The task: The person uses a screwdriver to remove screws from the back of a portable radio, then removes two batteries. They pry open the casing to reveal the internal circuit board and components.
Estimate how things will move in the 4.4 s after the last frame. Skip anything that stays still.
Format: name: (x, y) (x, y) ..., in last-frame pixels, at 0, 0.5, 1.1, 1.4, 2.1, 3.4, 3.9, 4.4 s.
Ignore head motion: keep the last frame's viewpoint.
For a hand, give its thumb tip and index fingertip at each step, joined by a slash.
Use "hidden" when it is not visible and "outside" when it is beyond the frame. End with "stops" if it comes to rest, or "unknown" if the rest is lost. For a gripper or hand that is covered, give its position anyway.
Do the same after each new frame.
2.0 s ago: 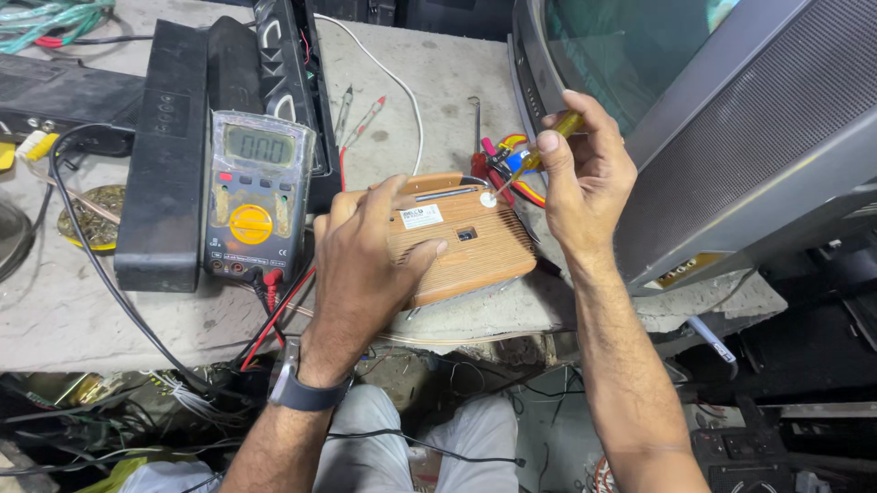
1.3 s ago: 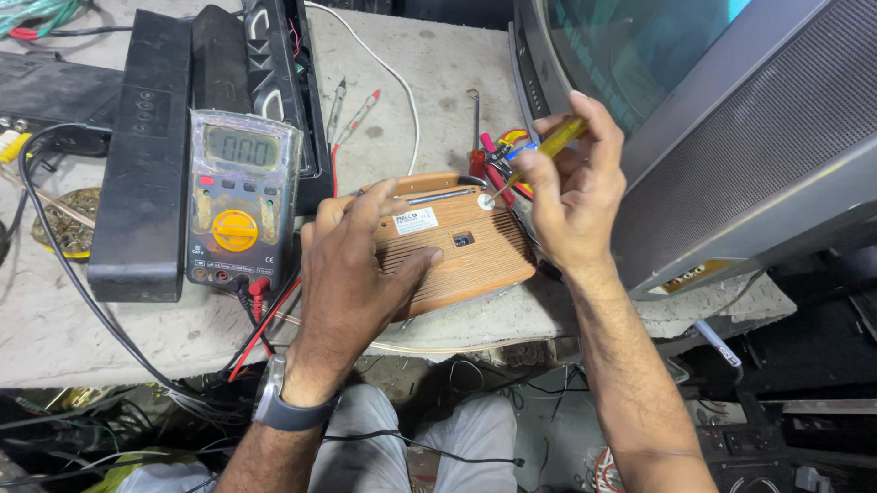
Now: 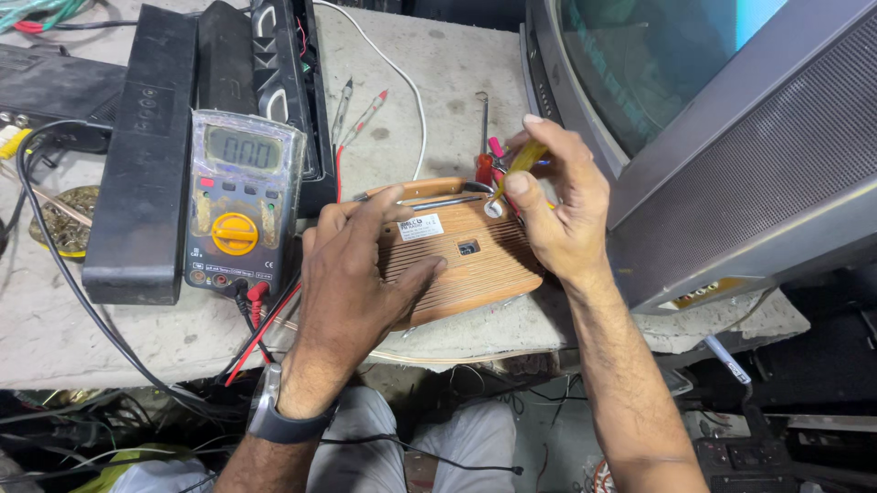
yellow-handled screwdriver: (519, 167) (510, 166) (518, 157) (523, 168) (530, 177) (515, 187) (517, 175) hidden
left hand: (437, 268)/(398, 189) (433, 271)/(399, 189) (448, 260)/(424, 188) (449, 264)/(443, 203) (521, 190)/(511, 164) (531, 207)/(506, 178) (524, 206)/(485, 150) (450, 359)/(433, 287)
right hand: (510, 180)/(528, 134) (533, 151)/(524, 121) (547, 140)/(537, 115) (546, 143)/(534, 120) (534, 150)/(538, 124) (525, 160)/(528, 125) (526, 165)/(529, 118) (483, 336)/(482, 280)

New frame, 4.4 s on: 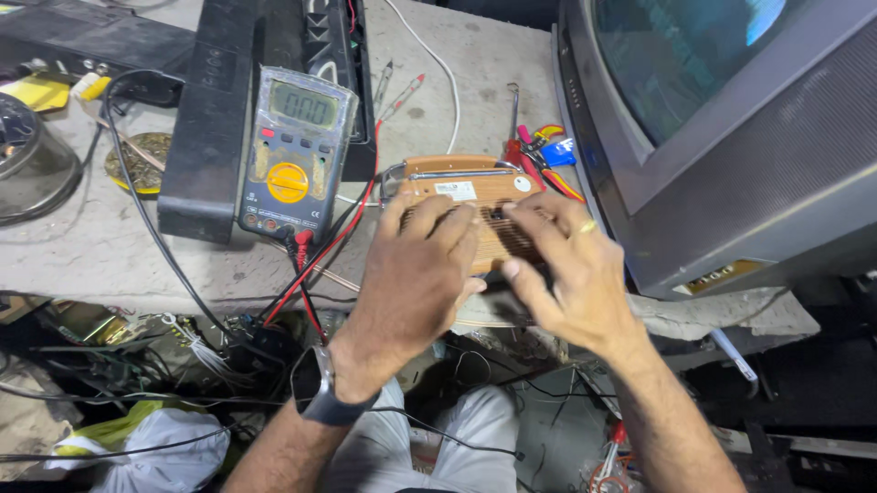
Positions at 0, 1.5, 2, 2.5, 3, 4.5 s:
yellow-handled screwdriver: hidden (584, 212) (476, 170) (472, 152) (474, 151) (490, 146)
wood-look portable radio: (471, 219) (465, 214) (463, 203) (465, 197) stops
wood-look radio back panel: (471, 219) (465, 214) (463, 203) (465, 197) stops
ribbed battery compartment cover: hidden (480, 245) (485, 238) (494, 237) (500, 236) (496, 244)
left hand: (481, 288)/(473, 220) (454, 278)/(405, 183) (444, 261)/(397, 177) (439, 255)/(403, 182) (439, 256)/(416, 189) (445, 258)/(423, 198)
right hand: (514, 267)/(518, 216) (612, 201)/(645, 179) (491, 158)/(517, 133) (488, 140)/(508, 116) (489, 142)/(510, 118) (471, 167)/(520, 100)

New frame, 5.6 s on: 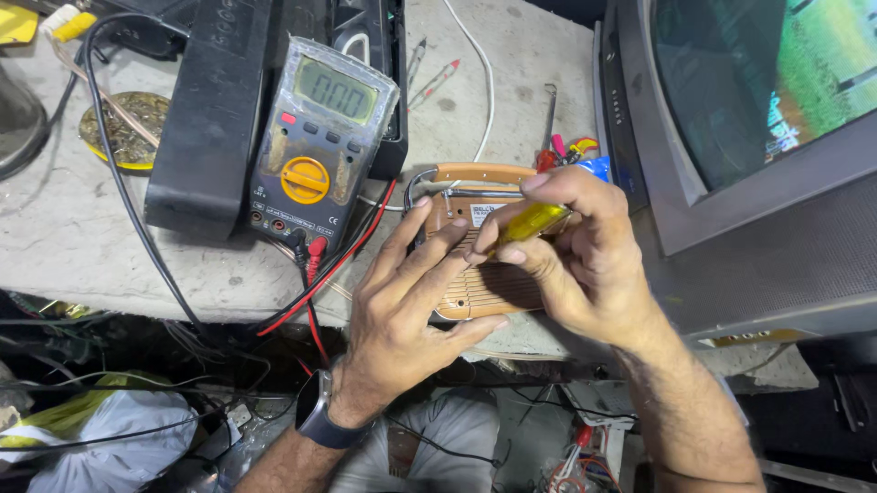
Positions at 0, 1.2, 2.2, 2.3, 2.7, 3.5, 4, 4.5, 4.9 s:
yellow-handled screwdriver: (525, 226) (631, 248) (613, 357) (667, 345) (616, 205) (545, 398) (554, 392) (495, 388) (496, 336)
wood-look portable radio: (504, 246) (516, 254) (511, 244) (511, 244) (518, 256) (519, 298) (526, 311) (519, 286) (521, 272)
wood-look radio back panel: (504, 246) (516, 254) (514, 245) (514, 245) (518, 256) (519, 298) (526, 311) (519, 286) (521, 271)
ribbed battery compartment cover: (510, 290) (521, 292) (545, 364) (582, 333) (589, 187) hidden hidden hidden hidden
black and copper Duracell battery: hidden hidden (500, 286) (500, 286) (500, 286) (500, 286) (500, 286) (490, 324) hidden
left hand: (497, 321)/(474, 247) (511, 326)/(483, 283) (493, 374)/(511, 352) (510, 340)/(523, 312) (496, 330)/(458, 185) (487, 359)/(477, 288) (491, 367)/(484, 295) (473, 366)/(455, 225) (483, 336)/(460, 193)
right hand: (506, 250)/(534, 190) (617, 261)/(680, 210) (570, 380)/(565, 340) (616, 353)/(616, 324) (608, 215)/(628, 191) (504, 395)/(520, 337) (514, 388)/(521, 350) (495, 372)/(474, 337) (514, 344)/(492, 322)

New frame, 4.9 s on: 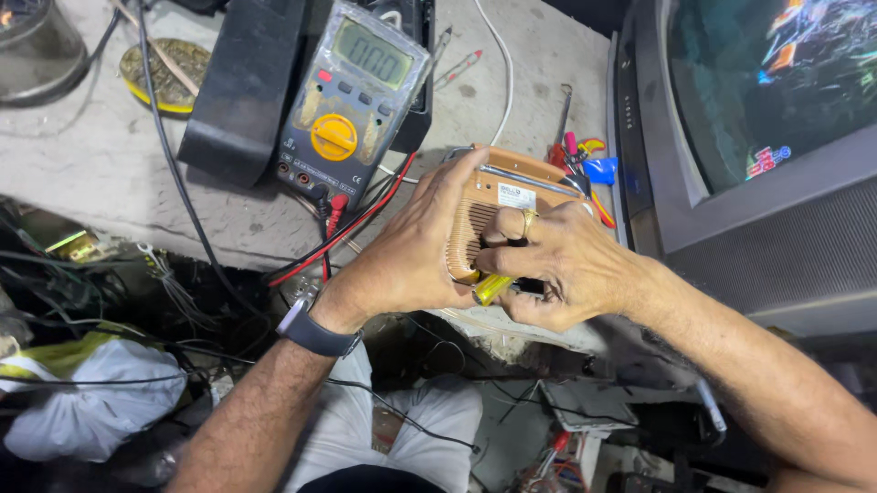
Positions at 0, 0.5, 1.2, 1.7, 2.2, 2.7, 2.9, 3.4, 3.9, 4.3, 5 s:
yellow-handled screwdriver: (495, 286) (502, 278) (518, 259) (568, 261) (636, 389) (449, 400) (508, 392) (497, 362) (547, 339) (699, 415) (712, 333)
wood-look portable radio: (523, 230) (517, 204) (513, 202) (496, 215) (498, 250) (495, 263) (495, 266) (486, 259) (493, 264) (494, 259) (493, 241)
wood-look radio back panel: (523, 230) (517, 204) (513, 202) (496, 215) (498, 250) (495, 263) (495, 266) (486, 259) (493, 264) (494, 259) (493, 241)
black and copper Duracell battery: hidden hidden (496, 232) (528, 234) (571, 391) (449, 379) (487, 378) (457, 367) (500, 377) (610, 405) (648, 345)
black and copper Duracell battery: (531, 285) (531, 285) (531, 285) (531, 285) (531, 285) (471, 298) (472, 303) (467, 301) (478, 311) (637, 341) (646, 285)
left hand: (481, 291)/(475, 147) (480, 277)/(472, 128) (483, 271)/(470, 127) (460, 286)/(458, 143) (464, 308)/(458, 193) (454, 319)/(448, 217) (456, 329)/(448, 231) (448, 324)/(461, 250) (451, 323)/(477, 273) (449, 321)/(472, 245) (462, 287)/(435, 161)
right hand: (511, 296)/(492, 272) (508, 280)/(497, 252) (496, 255)/(509, 226) (526, 250)/(560, 208) (567, 350)/(577, 331) (430, 386)/(488, 288) (455, 377)/(511, 294) (449, 329)/(493, 288) (499, 325)/(482, 294) (677, 369)/(651, 321) (706, 299)/(652, 271)

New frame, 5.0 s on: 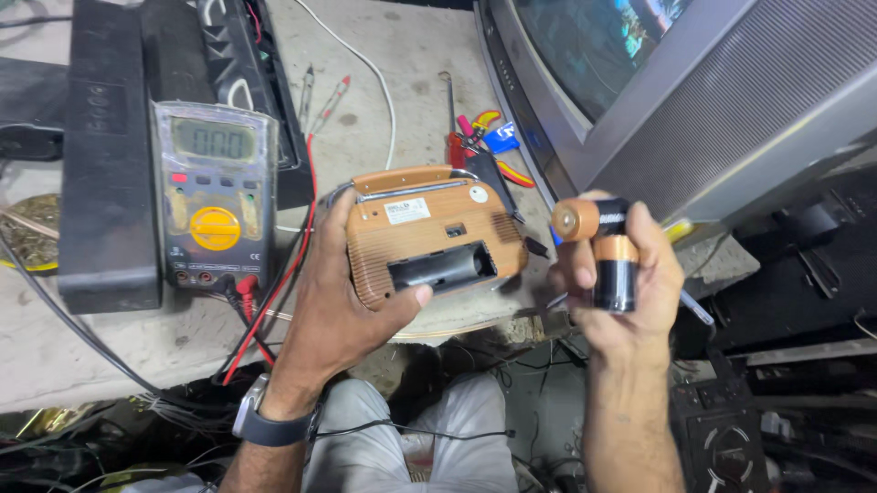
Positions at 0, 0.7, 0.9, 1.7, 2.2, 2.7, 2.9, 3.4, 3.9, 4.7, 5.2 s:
yellow-handled screwdriver: (665, 238) (414, 64) (411, 65) (518, 73) (649, 206) (491, 254) (490, 279) (510, 264) (545, 265) (452, 238) (456, 231)
wood-look portable radio: (432, 238) (423, 233) (428, 232) (452, 242) (448, 237) (451, 246) (445, 251) (452, 260) (467, 254) (454, 245) (453, 246)
wood-look radio back panel: (432, 238) (423, 233) (428, 232) (454, 241) (451, 237) (450, 242) (444, 247) (452, 258) (467, 251) (453, 243) (452, 241)
black and copper Duracell battery: (615, 273) (415, 118) (416, 118) (425, 131) stops
black and copper Duracell battery: (591, 218) (403, 96) (404, 94) (423, 98) stops
left hand: (422, 294)/(344, 187) (403, 303)/(333, 176) (413, 307)/(347, 175) (436, 334)/(372, 193) (437, 317)/(340, 175) (437, 327)/(345, 184) (440, 329)/(347, 186) (423, 321)/(353, 207) (428, 311)/(367, 195) (419, 317)/(356, 185) (421, 321)/(347, 180)
right hand: (647, 209)/(589, 203) (383, 71)/(402, 73) (380, 82)/(385, 82) (578, 47)/(570, 39) (638, 223)/(647, 187) (464, 269)/(464, 235) (445, 319)/(442, 258) (490, 318)/(476, 171) (506, 301)/(518, 175) (470, 275)/(436, 171) (468, 276)/(437, 169)

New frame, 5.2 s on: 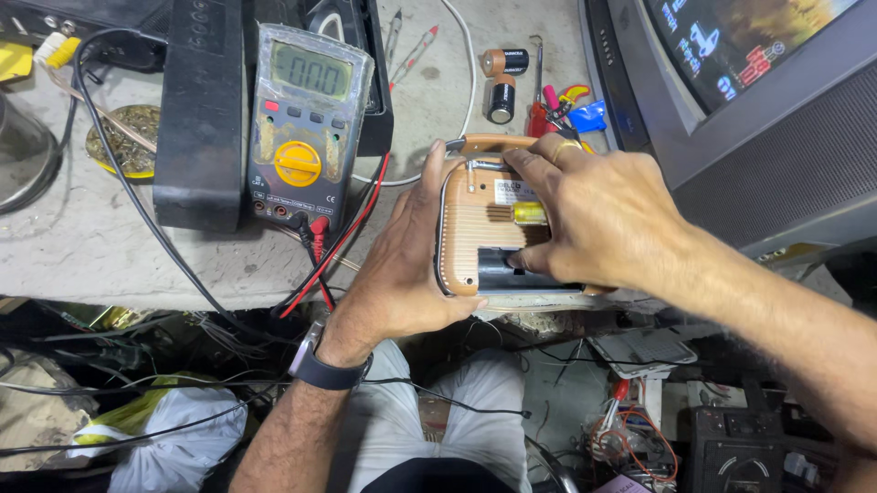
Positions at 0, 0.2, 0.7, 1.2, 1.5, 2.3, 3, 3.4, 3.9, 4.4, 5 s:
yellow-handled screwdriver: (530, 214) (534, 207) (533, 196) (532, 179) (635, 168) (758, 253) (716, 248) (705, 265) (701, 233) (803, 208) (625, 186)
wood-look portable radio: (526, 229) (529, 227) (524, 234) (518, 231) (541, 236) (532, 244) (531, 243) (528, 242) (538, 242) (525, 243) (525, 243)
wood-look radio back panel: (526, 223) (528, 220) (525, 224) (524, 222) (559, 227) (555, 238) (551, 237) (545, 237) (544, 234) (555, 206) (546, 129)
left hand: (477, 299)/(434, 142) (477, 298)/(441, 149) (470, 299)/(434, 158) (499, 300)/(446, 118) (506, 295)/(527, 104) (545, 315)/(614, 158) (543, 308)/(608, 155) (545, 308)/(600, 140) (542, 292)/(602, 136) (564, 257)/(582, 91) (581, 147)/(540, 39)
right hand: (533, 262)/(523, 145) (535, 261)/(523, 146) (532, 261)/(511, 141) (515, 257)/(522, 122) (581, 203)/(615, 107) (734, 246)/(781, 216) (699, 262)/(735, 205) (722, 270)/(728, 223) (730, 231)/(744, 179) (793, 218)/(833, 217) (623, 214)/(627, 200)

